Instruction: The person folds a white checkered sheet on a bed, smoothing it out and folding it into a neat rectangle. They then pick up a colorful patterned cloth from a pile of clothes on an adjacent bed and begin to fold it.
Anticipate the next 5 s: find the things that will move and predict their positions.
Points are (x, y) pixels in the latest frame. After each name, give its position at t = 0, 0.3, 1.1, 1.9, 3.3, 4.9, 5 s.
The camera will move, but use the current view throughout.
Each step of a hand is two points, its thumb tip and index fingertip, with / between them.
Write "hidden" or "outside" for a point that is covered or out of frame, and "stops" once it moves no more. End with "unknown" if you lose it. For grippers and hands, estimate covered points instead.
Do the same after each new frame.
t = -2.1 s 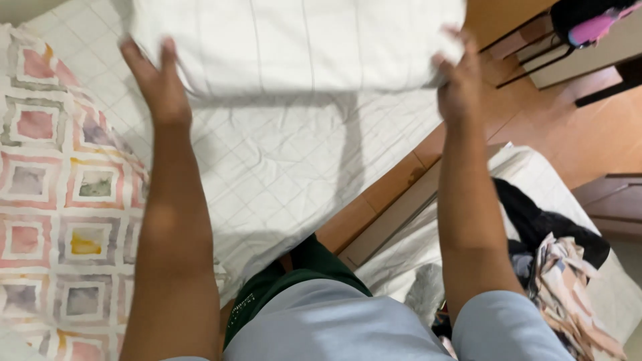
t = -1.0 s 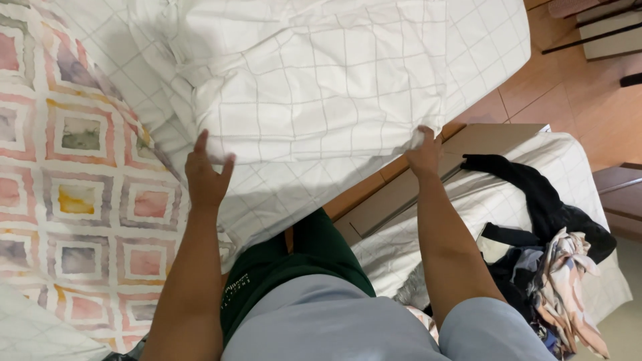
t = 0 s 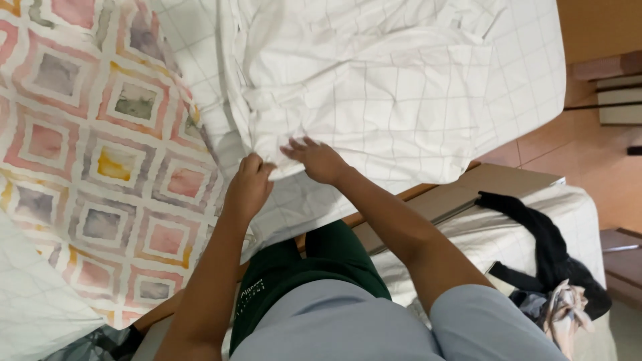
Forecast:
white checkered sheet: (361, 95) (361, 101) (349, 101) (332, 99) (334, 79) outside outside
left hand: (266, 181)/(271, 166) (284, 194)/(280, 172) (246, 171)/(257, 146) (215, 61)/(209, 69) (281, 62)/(259, 35) outside outside
right hand: (312, 162)/(282, 145) (315, 180)/(296, 171) (431, 183)/(421, 166) (442, 87)/(449, 83) (423, 59)/(447, 41) outside unknown

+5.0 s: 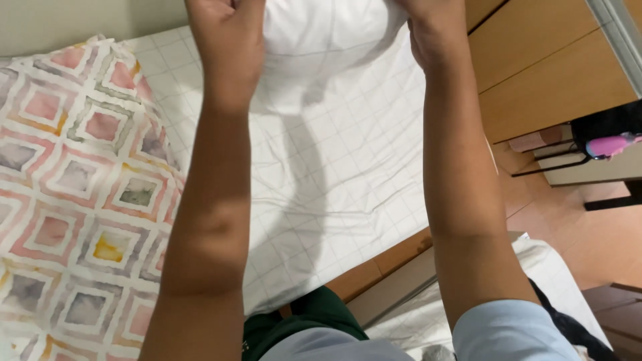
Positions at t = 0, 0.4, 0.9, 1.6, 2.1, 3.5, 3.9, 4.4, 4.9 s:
white checkered sheet: (326, 45) (293, 154) (294, 169) (290, 189) (306, 199) (296, 189) (298, 183) (302, 173) (306, 56)
left hand: (267, 6)/outside (278, 227)/(267, 202) (307, 246)/(308, 212) (247, 252)/(277, 234) (281, 242)/(280, 241) (298, 200)/(291, 176) (282, 209)/(256, 195) (290, 188)/(267, 181) (264, 124)/(246, 98)

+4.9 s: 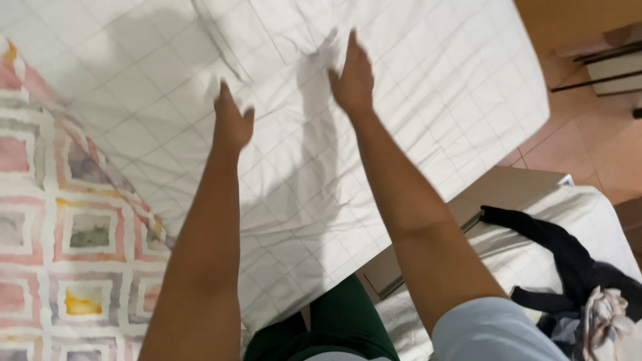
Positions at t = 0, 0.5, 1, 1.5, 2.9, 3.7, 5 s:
small colorful patterned cloth: outside outside outside outside outside outside (457, 357)
left hand: (250, 108)/(220, 79) (299, 214)/(286, 173) (353, 298)/(368, 258) outside/(432, 349) outside outside outside
right hand: (330, 72)/(356, 33) (374, 239)/(398, 218) (380, 325)/(405, 316) outside outside outside outside

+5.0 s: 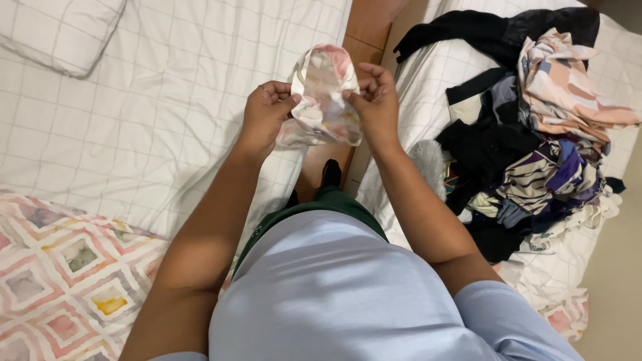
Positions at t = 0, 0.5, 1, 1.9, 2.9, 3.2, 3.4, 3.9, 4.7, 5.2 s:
small colorful patterned cloth: (321, 98) (314, 103) (310, 101) (323, 107) (326, 138) (324, 123) (323, 123) (314, 111) (315, 123) (312, 121)
left hand: (299, 95)/(298, 91) (307, 99)/(302, 93) (308, 97)/(303, 94) (313, 112)/(322, 95) (320, 122)/(321, 109) (320, 123)/(322, 112) (320, 119)/(322, 111) (295, 108)/(292, 102) (328, 114)/(317, 104) (316, 109)/(309, 110)
right hand: (343, 94)/(356, 68) (319, 95)/(327, 81) (315, 97)/(324, 87) (325, 109)/(333, 90) (331, 122)/(333, 114) (334, 122)/(333, 115) (332, 122)/(332, 113) (343, 127)/(347, 118) (330, 92)/(327, 88) (324, 94)/(324, 103)

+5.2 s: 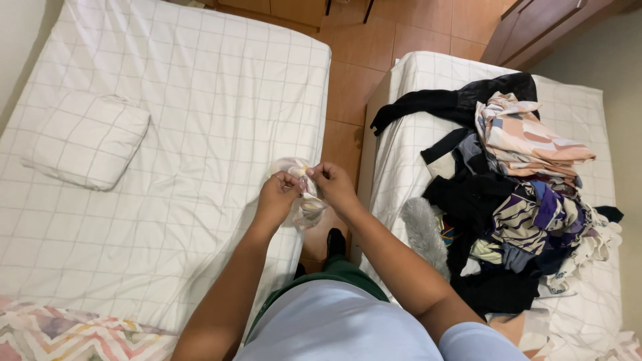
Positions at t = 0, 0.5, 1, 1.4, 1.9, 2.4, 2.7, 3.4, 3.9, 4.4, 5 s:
left hand: (303, 184)/(297, 185) (295, 180)/(290, 181) (295, 183)/(290, 184) (296, 183)/(289, 183) (297, 185)/(289, 186) (297, 183)/(290, 183) (298, 183)/(290, 183) (295, 181)/(285, 179) stops
right hand: (309, 171)/(310, 178) (303, 184)/(307, 186) (302, 185)/(308, 185) (302, 188)/(308, 184) (303, 188)/(308, 186) (301, 186)/(305, 181) (304, 185)/(306, 180) (302, 184)/(304, 180) (299, 184)/(304, 181) (299, 185)/(304, 184) (291, 199)/(304, 181)

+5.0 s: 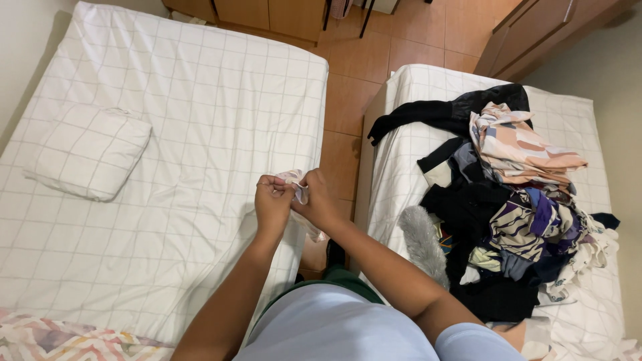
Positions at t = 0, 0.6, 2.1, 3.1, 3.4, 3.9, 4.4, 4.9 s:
small colorful patterned cloth: (301, 199) (308, 210) (306, 207) (305, 208) (311, 200) (321, 203) (318, 189) (307, 195)
left hand: (292, 185)/(282, 181) (297, 197)/(302, 183) (300, 198)/(300, 193) (298, 195)/(299, 185) (301, 197)/(304, 187) (287, 188)/(293, 180) (264, 178)/(269, 178) (245, 176)/(250, 175)
right hand: (290, 202)/(303, 185) (306, 198)/(315, 191) (310, 199)/(312, 194) (306, 198)/(310, 182) (318, 190)/(319, 184) (323, 195)/(323, 183) (331, 187)/(333, 173) (337, 191)/(341, 185)

